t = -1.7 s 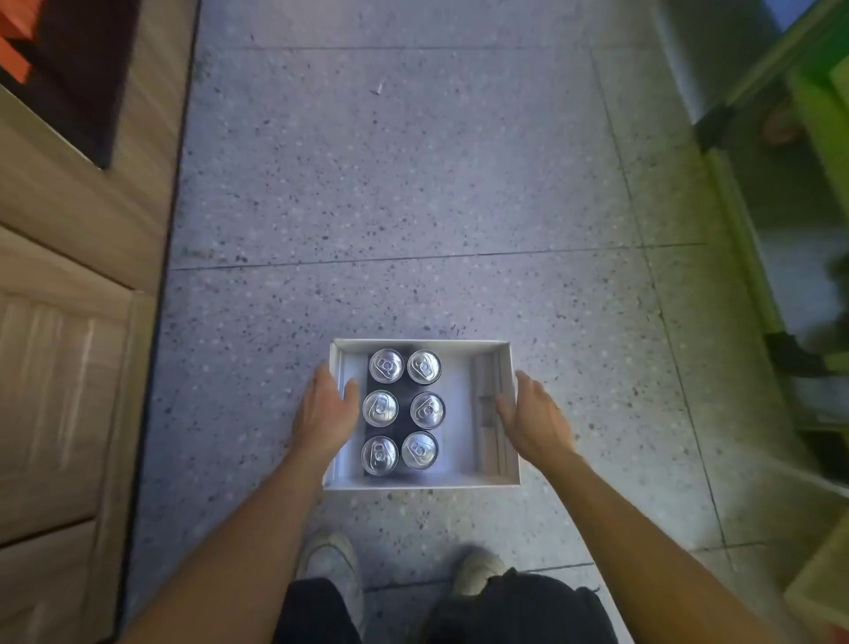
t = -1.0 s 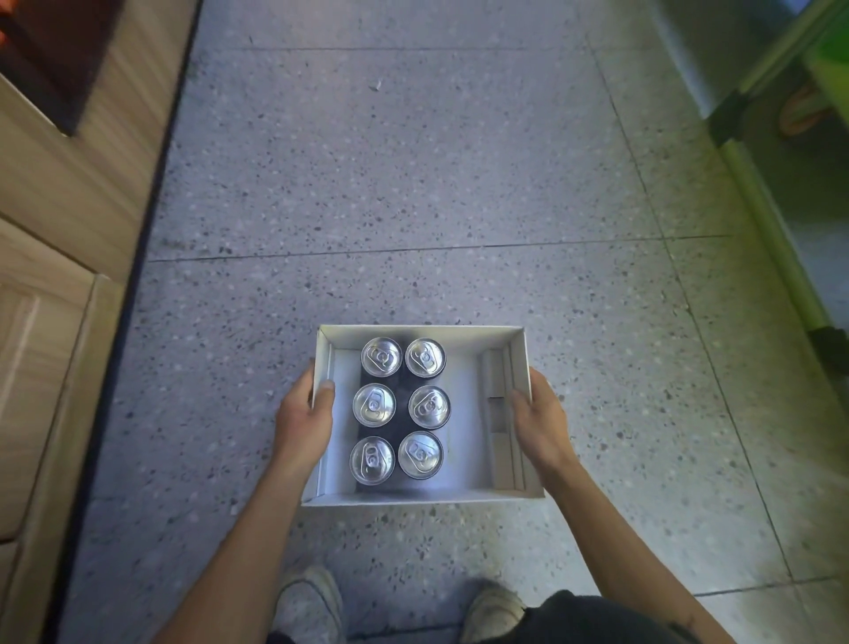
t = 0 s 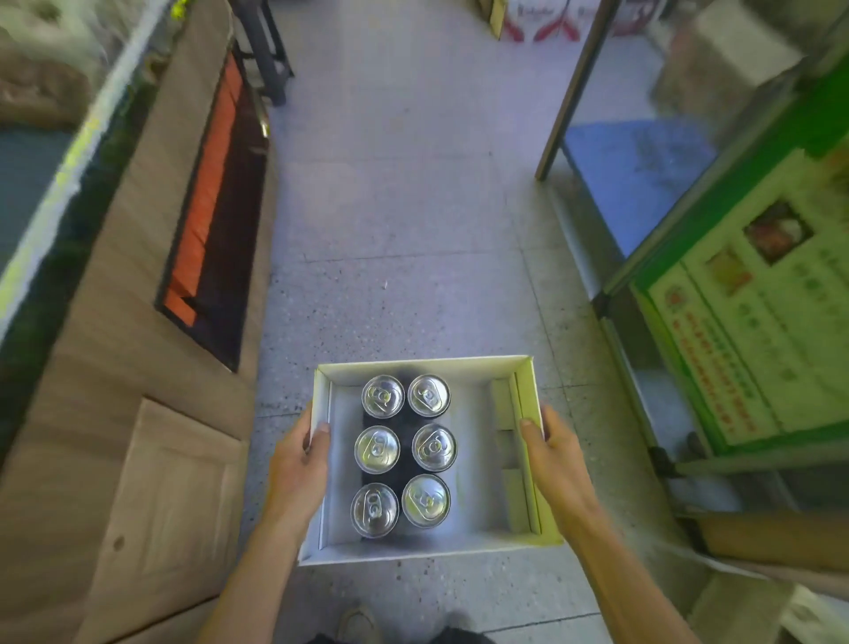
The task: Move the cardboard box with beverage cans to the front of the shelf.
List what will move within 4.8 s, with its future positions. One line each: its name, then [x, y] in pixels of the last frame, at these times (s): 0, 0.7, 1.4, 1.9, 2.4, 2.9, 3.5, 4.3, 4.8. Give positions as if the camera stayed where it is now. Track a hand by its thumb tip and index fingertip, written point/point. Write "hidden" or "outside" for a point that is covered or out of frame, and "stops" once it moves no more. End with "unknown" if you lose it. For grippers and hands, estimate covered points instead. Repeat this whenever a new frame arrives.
white cardboard box: [427, 458] [371, 74] outside outside outside outside outside outside outside
black Pepsi can: [375, 511] [256, 82] outside outside outside outside outside outside outside
black Pepsi can: [426, 501] [357, 79] outside outside outside outside outside outside outside
black Pepsi can: [377, 450] [282, 41] outside outside outside outside outside outside outside
black Pepsi can: [434, 449] [384, 51] outside outside outside outside outside outside outside
black Pepsi can: [383, 397] outside outside outside outside outside outside outside outside
black Pepsi can: [427, 396] outside outside outside outside outside outside outside outside
left hand: [319, 421]/[334, 407] [206, 33]/outside outside outside outside outside outside outside outside
right hand: [529, 420]/[513, 409] [554, 48]/[531, 35] outside outside outside outside outside outside outside

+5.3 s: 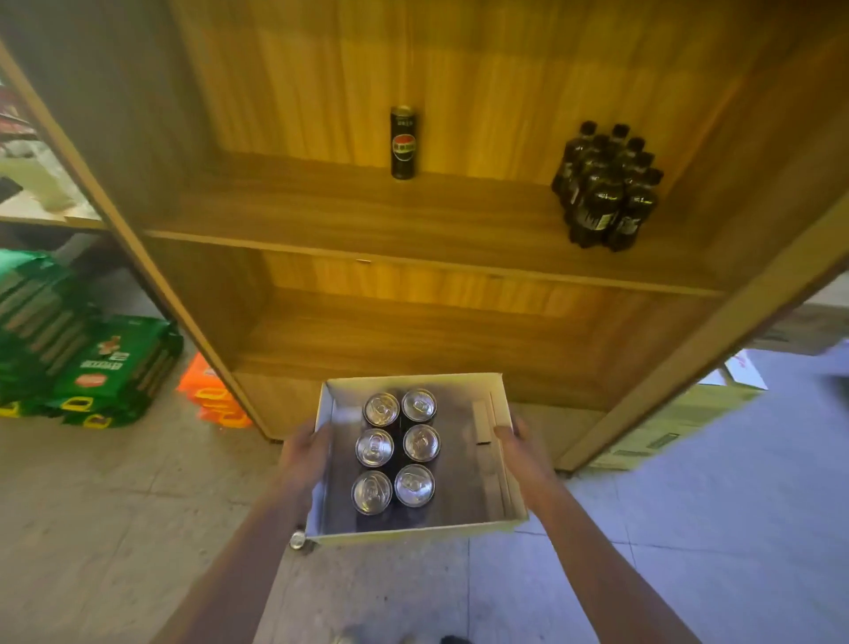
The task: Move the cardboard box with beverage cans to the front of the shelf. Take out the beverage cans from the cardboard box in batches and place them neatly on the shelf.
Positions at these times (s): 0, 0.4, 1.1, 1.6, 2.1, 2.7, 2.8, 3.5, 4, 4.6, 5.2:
white cardboard box: [415, 457] [413, 473] [416, 507] stops
black Pepsi can: [373, 493] [374, 503] [395, 524] [393, 521] [393, 518] [393, 519] [392, 520] [388, 511] [390, 449] [390, 227] [394, 198]
black Pepsi can: [414, 486] [410, 501] [414, 524] [411, 521] [411, 519] [409, 519] [409, 519] [412, 516] [414, 451] [431, 222] [427, 203]
black Pepsi can: [374, 449] [380, 467] [399, 502] stops
black Pepsi can: [421, 444] [419, 467] [421, 504] [416, 503] stops
black Pepsi can: [381, 410] [387, 432] [403, 485] stops
black Pepsi can: [418, 406] [419, 433] [421, 485] stops
left hand: [331, 425]/[343, 427] [347, 438]/[359, 441] [379, 486]/[385, 484] [378, 487]/[383, 482] [380, 484]/[383, 482] [398, 531]/[391, 512] [400, 531]/[393, 512] [394, 514]/[389, 499] [397, 460]/[390, 434] [402, 230]/[397, 190] [403, 197]/[396, 165]
right hand: [501, 428]/[493, 414] [487, 459]/[473, 452] [458, 501]/[453, 495] [452, 497]/[446, 490] [451, 497]/[451, 491] [409, 529]/[423, 516] [403, 531]/[418, 516] [403, 519]/[415, 506] [406, 456]/[420, 438] [423, 207]/[438, 194] [416, 188]/[429, 181]

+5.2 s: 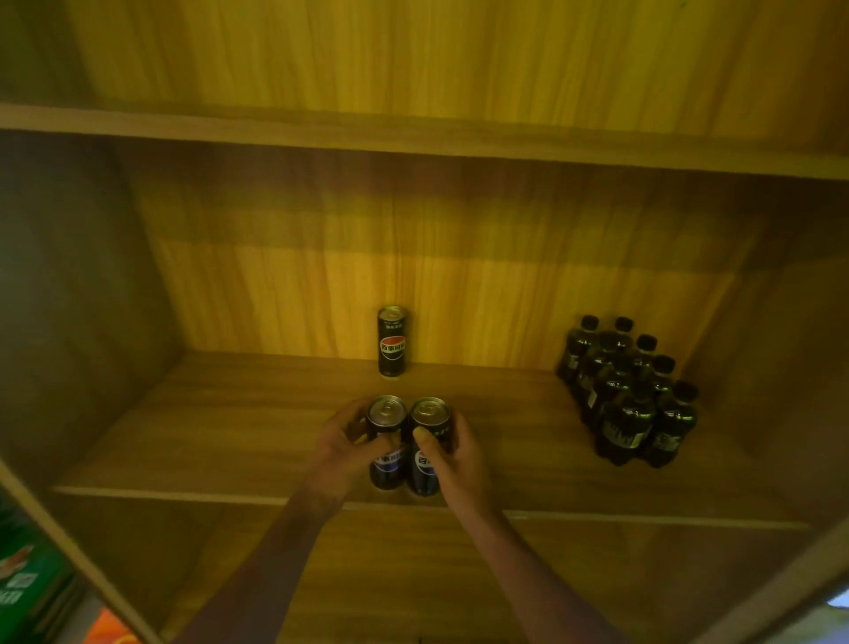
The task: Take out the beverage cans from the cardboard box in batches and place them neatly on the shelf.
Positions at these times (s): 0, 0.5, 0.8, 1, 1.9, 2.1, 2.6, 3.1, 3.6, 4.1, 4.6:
black Pepsi can: [387, 442] [387, 438] [384, 405] [386, 383] [390, 359] [391, 359] [390, 348] stops
black Pepsi can: [428, 445] [427, 435] [421, 407] [421, 383] [426, 343] stops
left hand: [398, 444]/[389, 402] [396, 449]/[379, 409] [391, 412]/[380, 379] [391, 386]/[379, 360] [393, 360]/[383, 335] [394, 360]/[383, 334] [403, 412]/[389, 376] [401, 502]/[386, 452] outside/[389, 601] outside outside
right hand: [415, 433]/[429, 410] [411, 447]/[435, 416] [407, 417]/[426, 393] [408, 391]/[424, 369] [413, 345]/[432, 333] [412, 345]/[432, 333] [418, 401]/[436, 372] [421, 496]/[432, 446] outside/[439, 598] outside outside

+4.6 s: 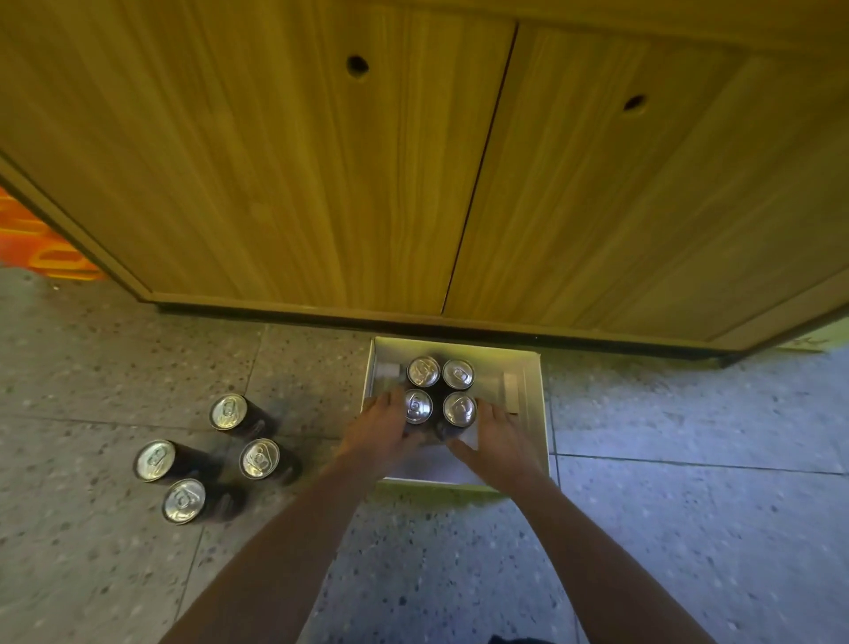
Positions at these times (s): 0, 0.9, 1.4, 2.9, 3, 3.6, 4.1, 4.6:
black Pepsi can: [417, 409] [443, 354] hidden hidden hidden hidden hidden hidden
black Pepsi can: [458, 412] [497, 359] hidden hidden hidden hidden hidden hidden
left hand: [425, 436]/[400, 391] [460, 386]/[437, 333] unknown
right hand: [446, 438]/[475, 404] [470, 370]/[500, 342] unknown

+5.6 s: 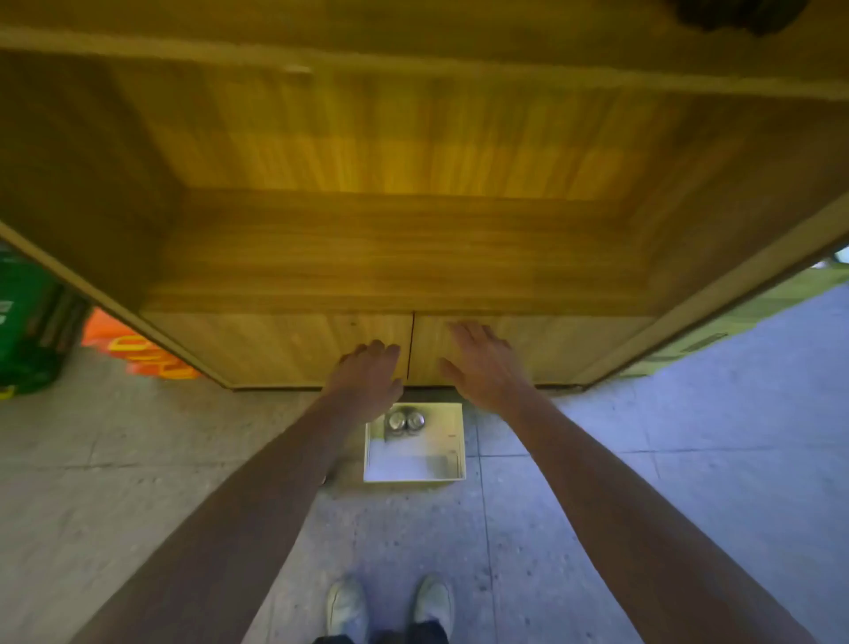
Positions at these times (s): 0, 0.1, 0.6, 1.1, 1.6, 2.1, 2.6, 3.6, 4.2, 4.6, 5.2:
black Pepsi can: [397, 422] [397, 422] [397, 422] [397, 422] [380, 382] [315, 167] outside outside outside outside outside
black Pepsi can: [415, 422] [415, 422] [415, 422] [415, 421] [425, 384] [424, 172] outside outside stops
left hand: [400, 377]/[392, 353] [398, 406]/[391, 387] [398, 442]/[390, 430] [406, 435]/[396, 415] [395, 400]/[381, 373] [333, 178]/[312, 115] outside outside outside outside outside
right hand: [441, 359]/[453, 323] [434, 393]/[444, 365] [417, 444]/[433, 420] [406, 432]/[416, 415] [412, 393]/[431, 378] [385, 162]/[446, 150] outside outside outside outside outside

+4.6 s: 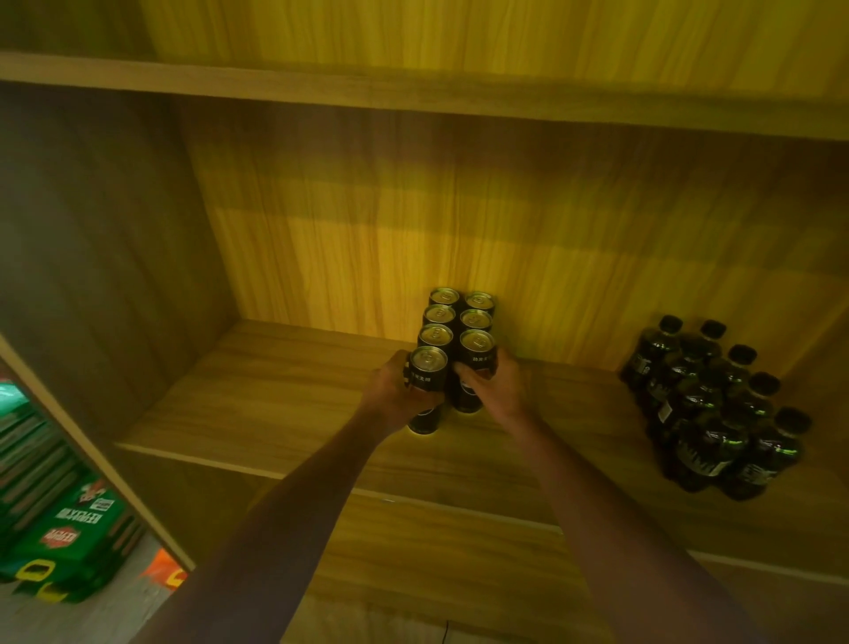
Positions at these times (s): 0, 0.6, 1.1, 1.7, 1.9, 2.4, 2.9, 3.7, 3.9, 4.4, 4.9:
black Pepsi can: [426, 388] [435, 367] stops
black Pepsi can: outside outside outside outside outside outside outside [364, 508] [398, 453] [416, 425] [418, 419]
black Pepsi can: outside outside outside outside outside outside outside [444, 532] [467, 485] [469, 424] [471, 397]
left hand: [440, 401]/[421, 365] [418, 518]/[420, 456] outside/[344, 608] outside outside outside outside [385, 540]/[378, 476] [415, 479]/[418, 435] [432, 444]/[420, 402] [433, 437]/[414, 395]
right hand: [453, 370]/[477, 351] [455, 512]/[477, 443] outside/[394, 611] outside outside outside outside [409, 538]/[453, 487] [434, 482]/[476, 449] [444, 420]/[479, 397] [446, 394]/[479, 375]

